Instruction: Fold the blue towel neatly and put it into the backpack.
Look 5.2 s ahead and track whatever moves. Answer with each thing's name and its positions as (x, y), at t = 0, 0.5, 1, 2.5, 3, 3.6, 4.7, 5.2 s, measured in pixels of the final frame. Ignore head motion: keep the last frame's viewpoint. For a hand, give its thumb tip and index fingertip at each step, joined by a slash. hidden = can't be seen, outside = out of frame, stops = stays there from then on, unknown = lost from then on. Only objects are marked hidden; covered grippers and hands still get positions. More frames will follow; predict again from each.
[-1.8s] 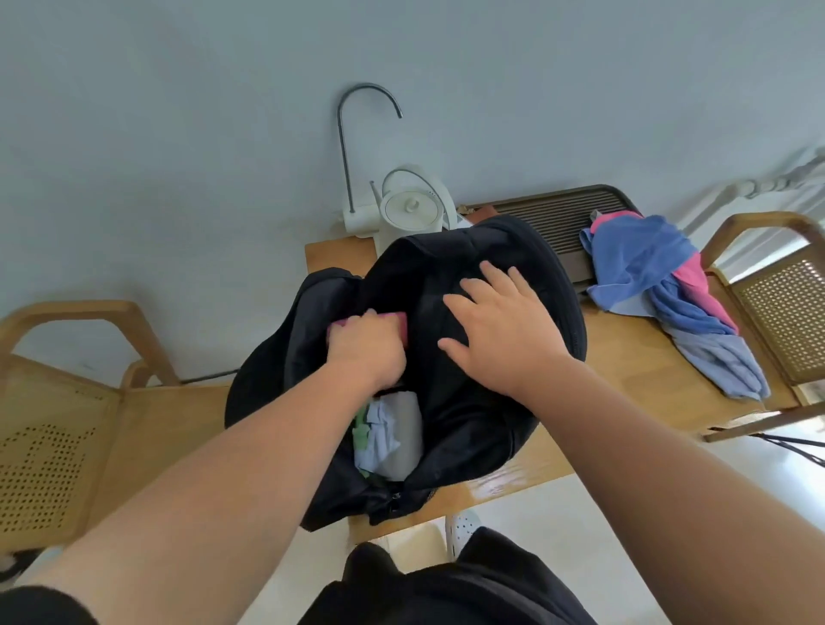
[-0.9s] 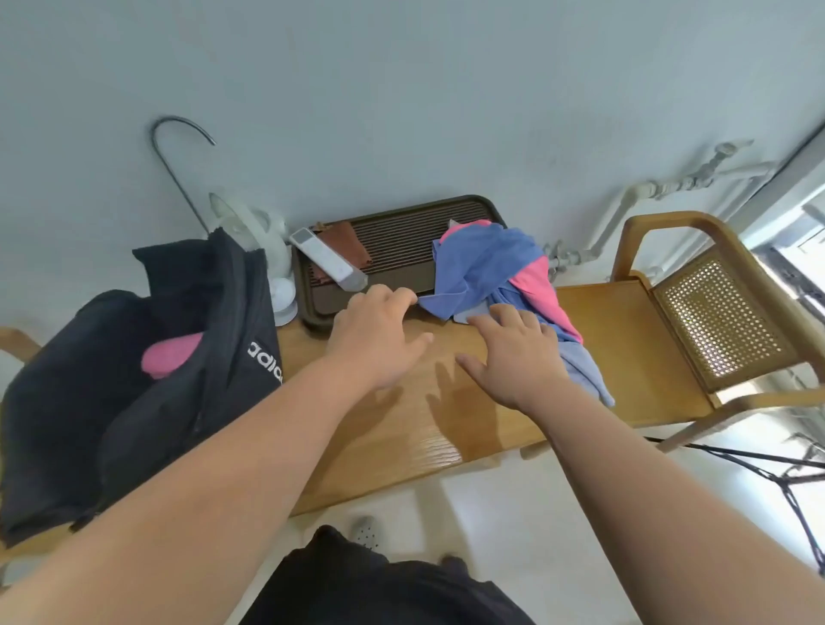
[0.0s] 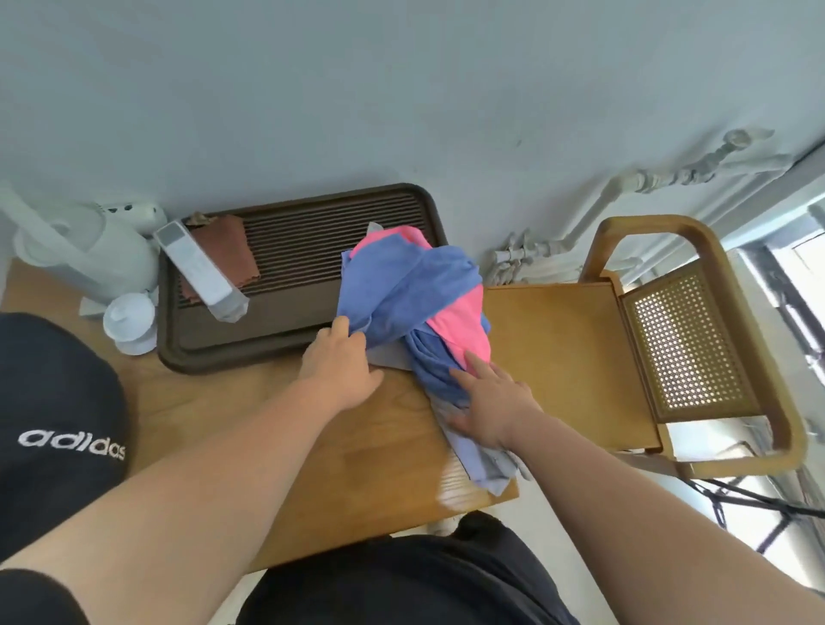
blue yoga fitness towel: (402, 286) (400, 293) (344, 286) (302, 431) (343, 463) (369, 562) (323, 474) (332, 462)
left hand: (381, 370)/(359, 351) (349, 341)/(366, 317) (279, 317)/(284, 249) (157, 425)/(141, 467) (218, 493)/(203, 503) (232, 546)/(227, 562) (251, 432)/(235, 408) (324, 496)/(281, 401)
right hand: (442, 411)/(451, 366) (427, 362)/(431, 296) (468, 297)/(463, 293) (355, 435)/(362, 427) (476, 420)/(478, 424) (453, 501)/(464, 517) (367, 400)/(375, 386) (372, 465)/(383, 372)

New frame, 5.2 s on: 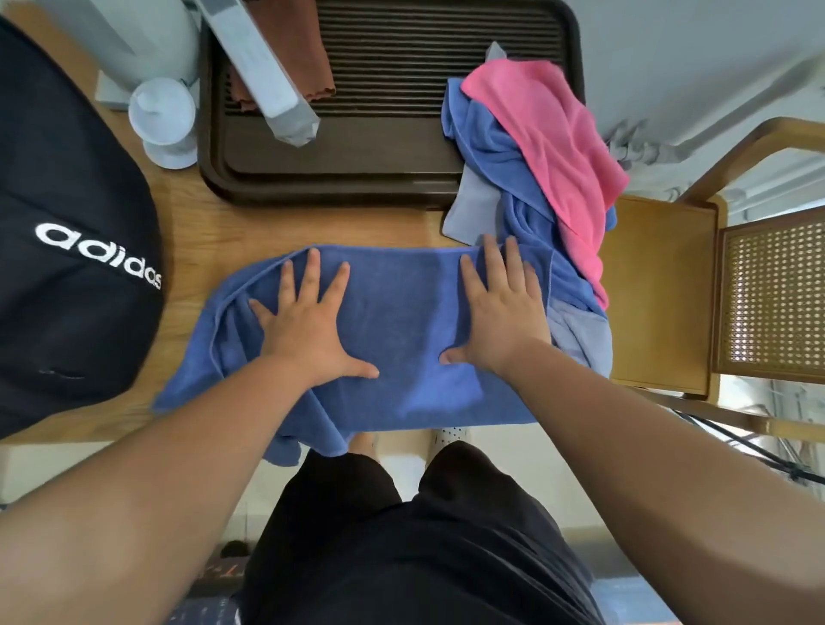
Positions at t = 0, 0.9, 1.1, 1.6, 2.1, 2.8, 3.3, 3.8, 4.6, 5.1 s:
blue yoga fitness towel: (387, 341) (355, 337) (353, 339) (366, 337) (370, 330) (354, 337) (372, 336) (345, 357) (358, 356) (375, 338)
left hand: (383, 374)/(343, 262) (229, 392)/(174, 358) (197, 386)/(186, 376) (221, 376)/(212, 370) (237, 351)/(215, 335) (216, 316)/(221, 335) (315, 392)/(283, 376) (181, 381)/(179, 382) (285, 400)/(278, 412) (351, 396)/(354, 398)
right hand: (438, 354)/(469, 253) (387, 361)/(401, 272) (385, 355)/(416, 270) (374, 378)/(387, 298) (312, 381)/(318, 326) (237, 367)/(264, 339) (313, 298)/(294, 297) (305, 272)/(290, 277) (322, 244)/(302, 253) (347, 282)/(357, 222)

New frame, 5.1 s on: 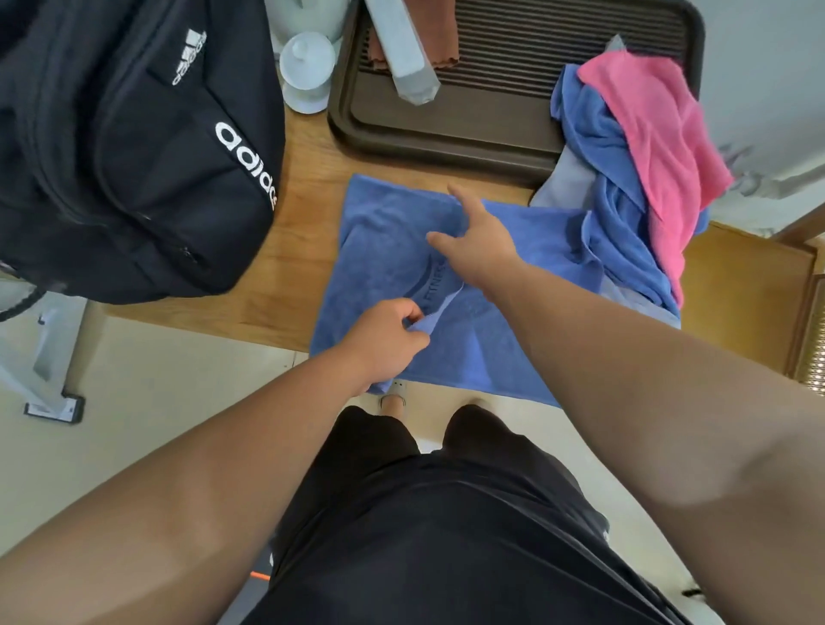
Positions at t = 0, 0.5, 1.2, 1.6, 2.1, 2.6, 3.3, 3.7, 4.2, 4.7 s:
blue yoga fitness towel: (451, 286) (452, 282) (462, 288) (463, 291) (411, 278) (390, 267) (389, 267) (386, 267) (400, 274) (418, 275)
left hand: (420, 332)/(422, 334) (489, 319)/(478, 321) (427, 364)/(395, 276) (429, 334)/(405, 273) (396, 310)/(371, 233) (408, 320)/(403, 248) (426, 376)/(399, 338) (401, 355)/(392, 345) (423, 347)/(407, 354) (464, 368)/(453, 375)
right hand: (436, 231)/(455, 181) (461, 218)/(479, 222) (490, 341)/(485, 337) (492, 321)/(507, 309) (419, 327)/(449, 258) (461, 349)/(494, 274) (413, 254)/(415, 219) (402, 251)/(413, 215) (481, 214)/(464, 210) (490, 257)/(492, 253)

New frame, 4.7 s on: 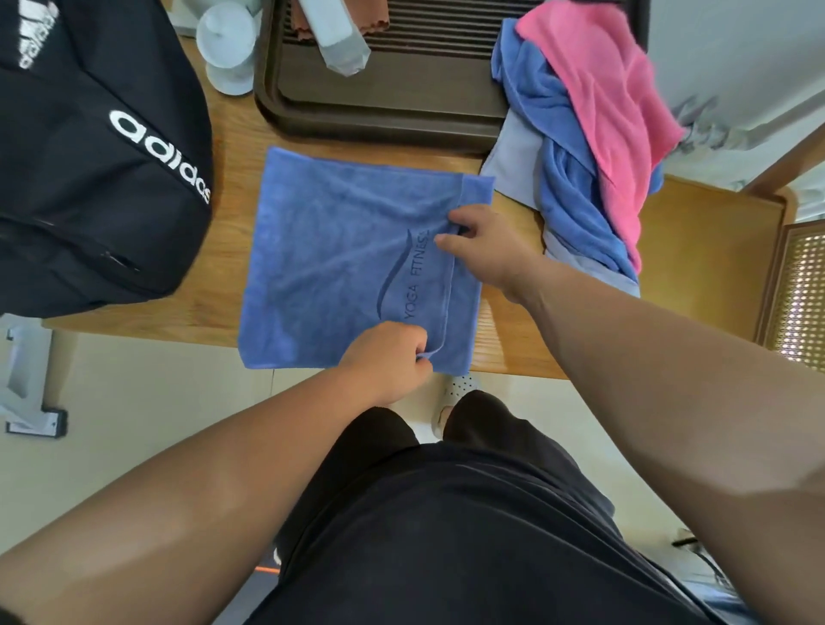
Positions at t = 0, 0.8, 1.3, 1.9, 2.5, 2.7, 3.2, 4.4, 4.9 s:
blue yoga fitness towel: (365, 260) (390, 269) (391, 272) (396, 278) (392, 264) (392, 222) (392, 255) (392, 268) (388, 268)
left hand: (422, 353)/(410, 361) (471, 339)/(448, 348) (387, 322)/(365, 224) (338, 199)/(336, 176) (303, 162)/(320, 157) (294, 110)/(307, 117) (281, 251)/(291, 251) (368, 256)/(347, 200) (353, 259)/(335, 201)
right hand: (438, 235)/(443, 231) (469, 246)/(489, 220) (429, 281)/(442, 220) (457, 210)/(471, 191) (497, 172)/(487, 168) (511, 125)/(504, 126) (487, 284)/(478, 275) (389, 266)/(415, 215) (415, 270)/(454, 220)

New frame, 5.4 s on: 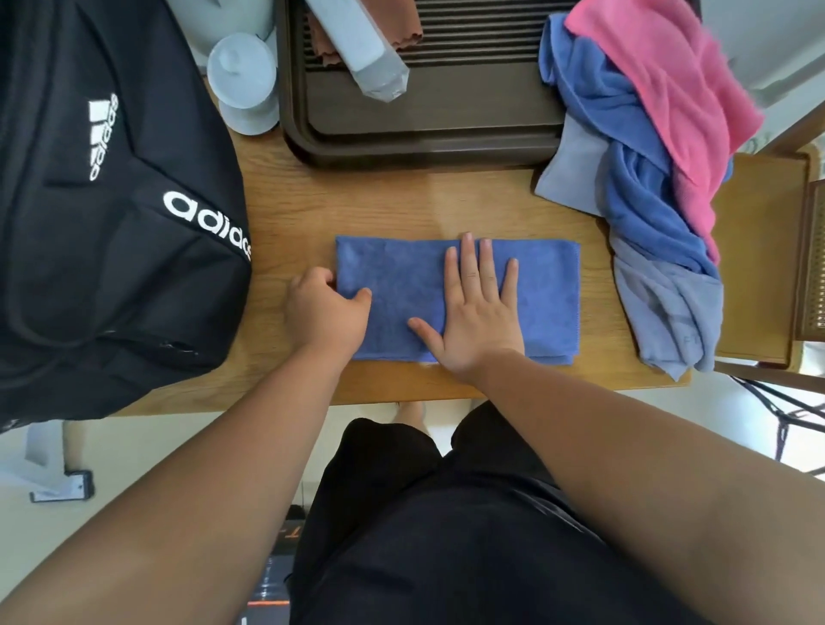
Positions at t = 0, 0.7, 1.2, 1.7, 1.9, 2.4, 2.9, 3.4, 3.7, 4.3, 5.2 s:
blue yoga fitness towel: (454, 300) (487, 301) (530, 304) (544, 303) (523, 304) (518, 311) (468, 318) (468, 319) (467, 313) (470, 270) (448, 285)
left hand: (365, 286)/(342, 286) (441, 276)/(440, 261) (568, 287)/(573, 285) (556, 314)/(519, 253) (552, 325)/(507, 268) (498, 348)/(438, 292) (451, 341)/(411, 269) (450, 317)/(432, 257) (448, 296)/(435, 270) (452, 284)/(446, 228) (466, 342)/(445, 270)
right hand: (411, 313)/(455, 248) (513, 280)/(508, 264) (591, 288)/(582, 253) (570, 316)/(578, 256) (555, 325)/(555, 263) (547, 354)/(546, 270) (509, 332)/(512, 308) (496, 308)/(486, 254) (494, 296)/(491, 259) (516, 273)/(501, 245) (462, 256)/(462, 209)

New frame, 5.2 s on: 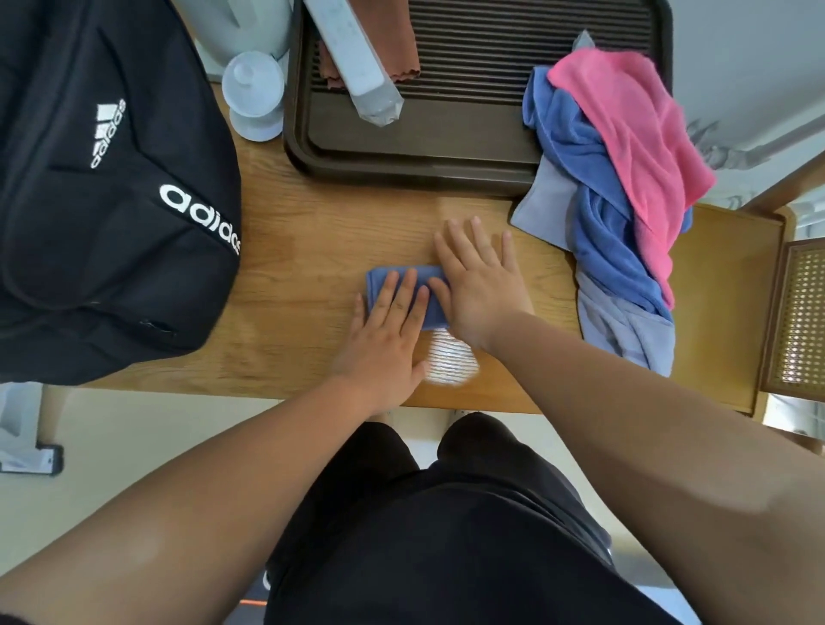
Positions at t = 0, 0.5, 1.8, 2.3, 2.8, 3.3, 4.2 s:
blue yoga fitness towel: (419, 298) (436, 296) (426, 257) outside outside outside (46, 209)
black Adidas backpack: (113, 193) (113, 193) (113, 193) (113, 193) (113, 193) (24, 214) (45, 199)
left hand: (431, 353)/(417, 283) (428, 277)/(409, 228) (383, 267)/(351, 228) unknown
right hand: (434, 272)/(440, 229) (443, 278)/(450, 233) (454, 241)/(481, 151) unknown

